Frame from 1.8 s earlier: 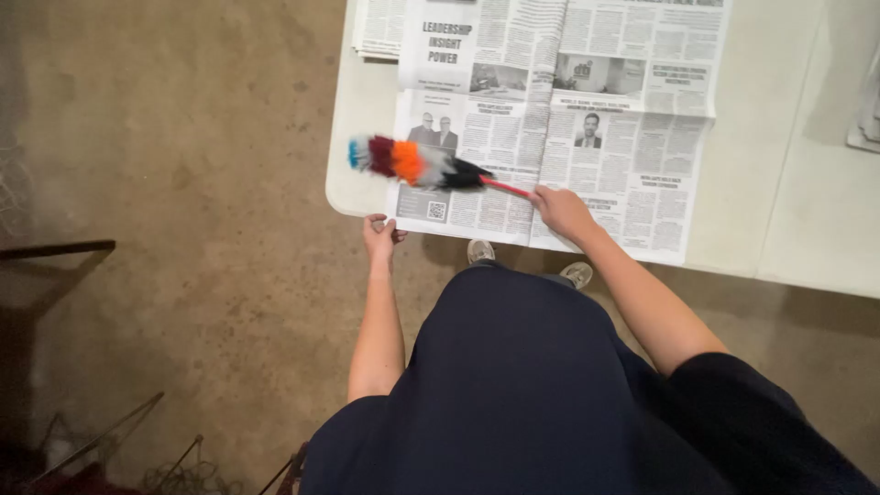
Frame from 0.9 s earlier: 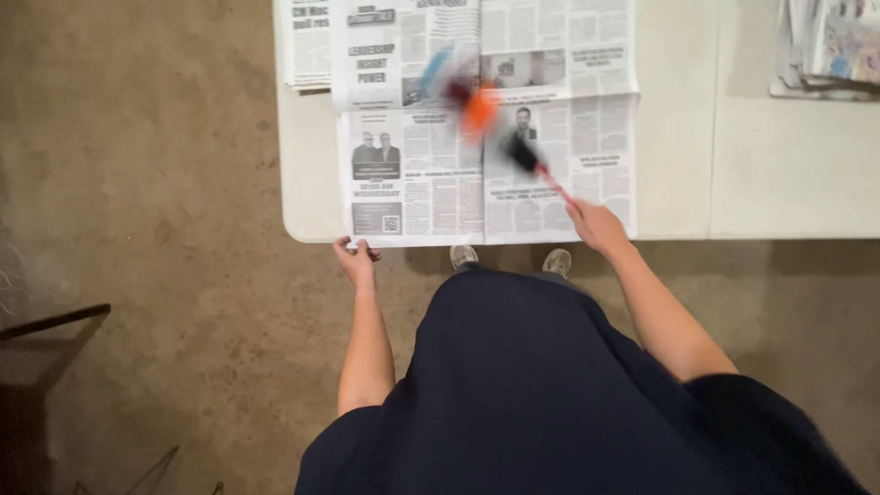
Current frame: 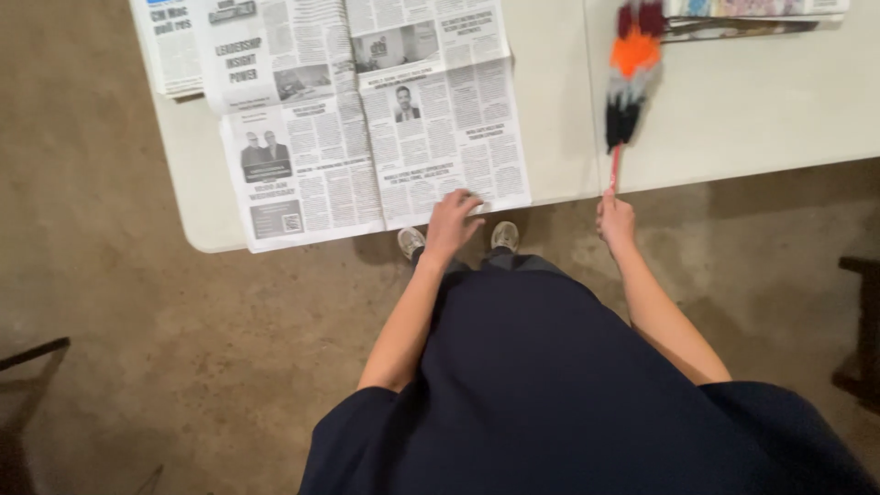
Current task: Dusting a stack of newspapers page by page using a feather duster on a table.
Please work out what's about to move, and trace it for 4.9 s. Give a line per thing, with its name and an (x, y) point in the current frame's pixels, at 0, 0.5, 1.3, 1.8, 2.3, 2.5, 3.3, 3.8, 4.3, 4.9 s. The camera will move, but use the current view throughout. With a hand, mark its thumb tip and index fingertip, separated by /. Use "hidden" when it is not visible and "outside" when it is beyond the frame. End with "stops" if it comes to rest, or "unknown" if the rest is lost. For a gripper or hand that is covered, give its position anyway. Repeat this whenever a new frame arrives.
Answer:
multicolored feather duster: (627, 91) (607, 102) (568, 72) (561, 70) (556, 72) (555, 72) (512, 72) (477, 98) (333, 151) (301, 183)
open newspaper: (359, 85) (361, 86) (368, 92) (372, 98) (369, 99) (368, 99) (391, 87) stops
left hand: (480, 217)/(476, 201) (488, 199)/(495, 194) (500, 205)/(497, 205) (524, 207)/(522, 194) (512, 195)/(509, 188) (509, 192)/(504, 190) (287, 229)/(288, 225) (278, 250)/(282, 246) (288, 244)/(287, 243) (279, 241)/(271, 238)
right hand: (608, 189)/(599, 214) (617, 199)/(616, 225) (538, 180)/(543, 196) (528, 186)/(546, 199) (527, 184)/(537, 199) (527, 182)/(533, 198) (543, 179)/(534, 197) (527, 185)/(526, 209) (424, 212)/(426, 213) (401, 183)/(414, 182)

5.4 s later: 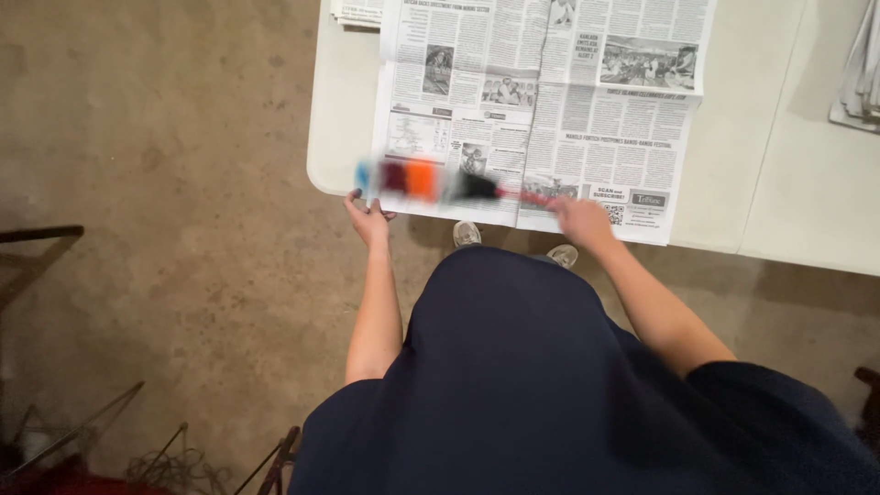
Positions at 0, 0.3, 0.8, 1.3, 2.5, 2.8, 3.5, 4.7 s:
multicolored feather duster: (448, 183) (599, 24) (640, 96) (661, 164) (752, 139) (731, 135) (745, 138) (637, 133)
open newspaper: (538, 80) (539, 82) (539, 90) (542, 82) (563, 88) (547, 91) (558, 95) (549, 86)
left hand: (375, 199)/(357, 190) (376, 203)/(364, 188) (377, 208)/(363, 193) (433, 186)/(433, 181) (665, 253)/(676, 233) (650, 252)/(662, 234) (673, 252)/(686, 228) (391, 201)/(391, 199)
right hand: (556, 207)/(552, 206) (586, 139)/(581, 153) (635, 205)/(629, 224) (682, 269)/(675, 271) (666, 233)/(675, 230) (652, 228)/(652, 231) (667, 230)/(664, 237) (653, 226)/(647, 230)

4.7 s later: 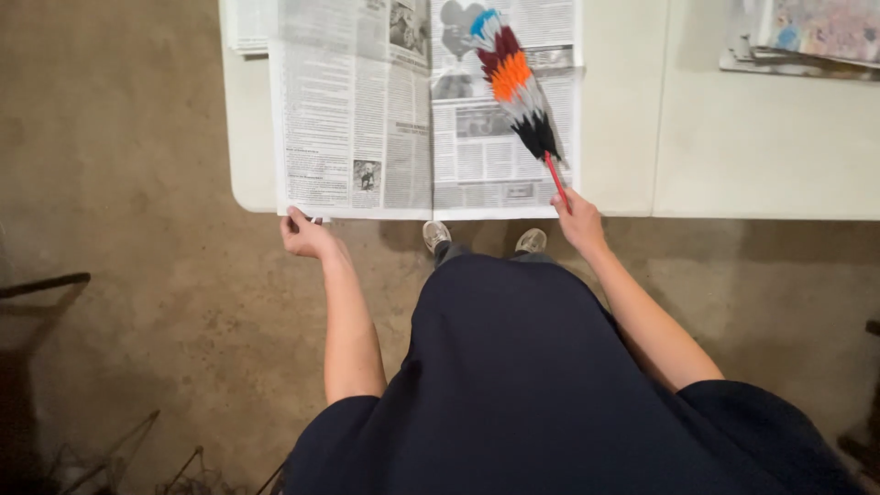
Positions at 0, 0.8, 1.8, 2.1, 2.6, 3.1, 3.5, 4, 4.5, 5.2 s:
multicolored feather duster: (524, 104) (409, 155) (540, 27) (555, 48) (584, 132) (605, 117) (635, 113) (615, 101) (558, 96) (570, 85)
open newspaper: (430, 71) (442, 77) (429, 82) (431, 86) (427, 72) (412, 65) (423, 73) (426, 84) (429, 90) (429, 94)
left hand: (290, 208)/(292, 206) (307, 216)/(321, 220) (311, 211)/(322, 218) (312, 212)/(323, 221) (307, 208)/(292, 212) (434, 186)/(429, 181) (534, 225)/(538, 211) (555, 229)/(558, 216) (552, 208)/(549, 204) (542, 207)/(541, 202)
right hand: (556, 195)/(557, 200) (489, 207)/(497, 211) (494, 124)/(487, 132) (538, 158)/(540, 169) (586, 232)/(586, 237) (585, 224)/(581, 236) (568, 215)/(567, 221) (563, 214)/(563, 219) (562, 209)/(562, 215) (561, 196)/(573, 209)

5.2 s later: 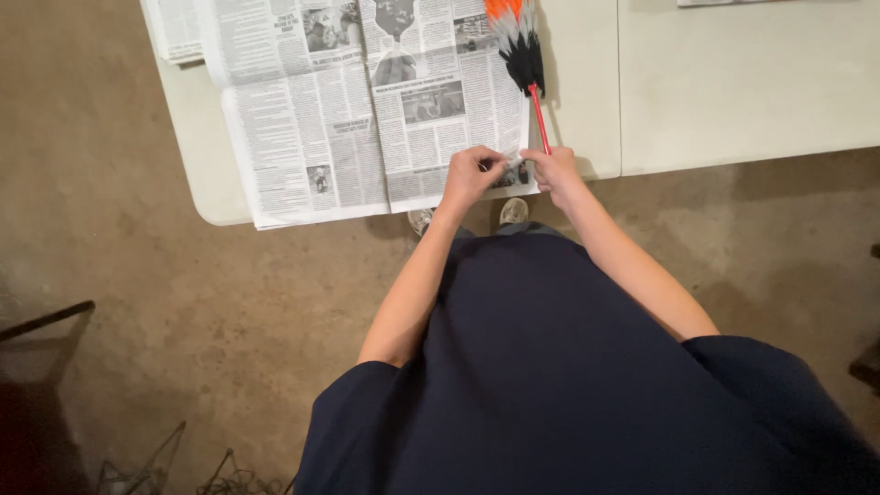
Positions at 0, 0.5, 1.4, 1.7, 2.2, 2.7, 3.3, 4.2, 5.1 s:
multicolored feather duster: (514, 28) (538, 28) (504, 65) (511, 46) (395, 63) outside (329, 32) (373, 7) (482, 156)
open newspaper: (366, 59) (371, 64) (401, 53) (410, 53) (397, 46) (386, 52) (381, 31) (361, 25) (357, 48)
left hand: (503, 164)/(501, 159) (493, 155)/(490, 157) (285, 221)/(289, 224) (291, 214)/(294, 214) (282, 209)/(289, 205) (289, 190)/(288, 184) (289, 182)/(282, 170) (280, 178)/(259, 171) (439, 148)/(435, 145)
right hand: (524, 151)/(538, 163) (528, 147)/(540, 157) (532, 165)/(535, 168) (519, 160)/(524, 163) (451, 164)/(457, 172) (401, 108)/(403, 119) (412, 120)/(419, 129) (455, 92)/(454, 109) (562, 220)/(565, 224)

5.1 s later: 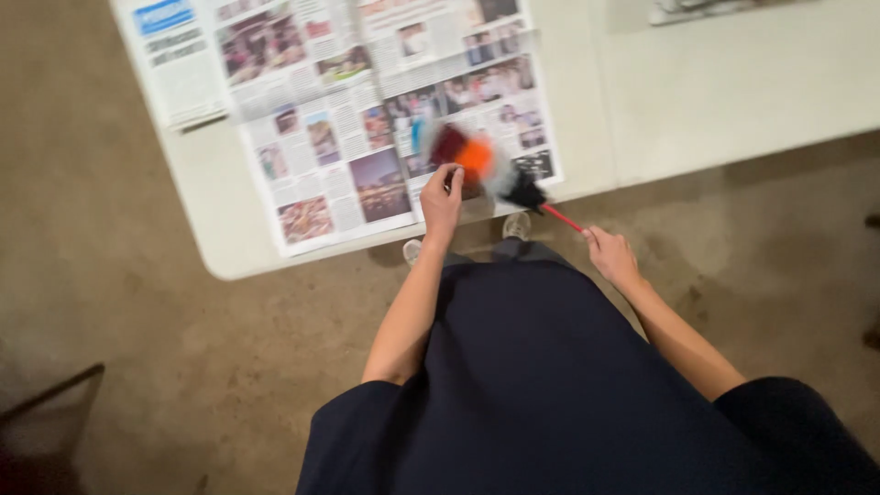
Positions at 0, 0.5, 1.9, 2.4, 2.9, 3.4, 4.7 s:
multicolored feather duster: (499, 175) (640, 100) (628, 43) (513, 74) (492, 39) (379, 89) (401, 52)
open newspaper: (377, 83) (367, 76) (414, 77) (420, 83) (435, 87) (420, 85) (411, 87)
left hand: (461, 172)/(457, 169) (552, 191)/(547, 167) (439, 162)/(436, 159) (302, 243)/(303, 245) (330, 241)/(329, 245) (327, 244)/(328, 247) (323, 245)/(326, 248)
right hand: (586, 231)/(588, 235) (651, 213)/(639, 232) (644, 171)/(633, 197) (563, 177)/(557, 194) (510, 140)/(504, 157) (454, 169)/(465, 174) (486, 132)/(490, 139)

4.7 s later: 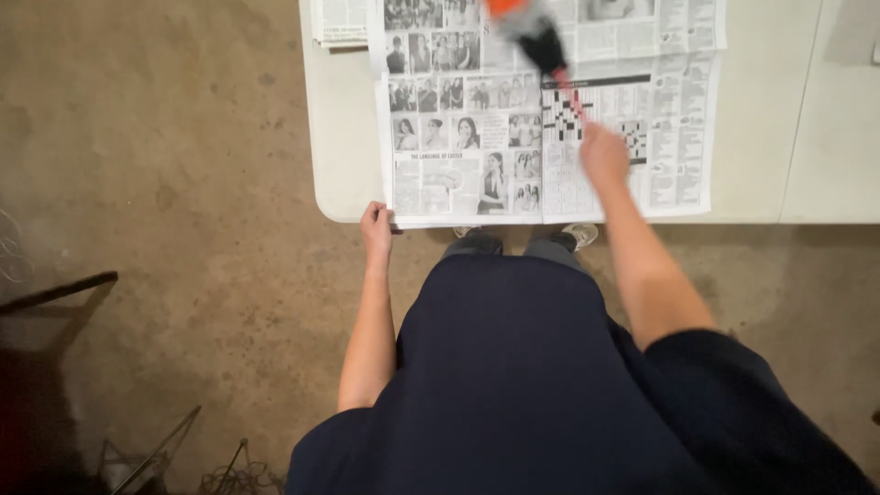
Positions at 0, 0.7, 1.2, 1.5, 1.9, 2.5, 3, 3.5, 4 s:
multicolored feather duster: (524, 22) (631, 150) (764, 96) (739, 102) (727, 101) (653, 86) (572, 72) (435, 146) (395, 36)
open newspaper: (540, 66) (558, 54) (558, 54) (559, 53) (540, 62) (544, 57) (513, 55) (517, 63) (504, 63)
left hand: (387, 208)/(389, 213) (411, 184)/(400, 178) (619, 213)/(628, 201) (668, 216)/(671, 190) (653, 181)/(647, 182) (391, 180)/(392, 184) (357, 205)/(355, 209) stops
right hand: (590, 129)/(588, 136) (662, 258)/(659, 258) (738, 219)/(722, 234) (726, 220)/(712, 236) (724, 217)/(712, 238) (684, 201)/(673, 216) (584, 194)/(579, 202) (533, 210)/(535, 212) (493, 116)/(495, 119)

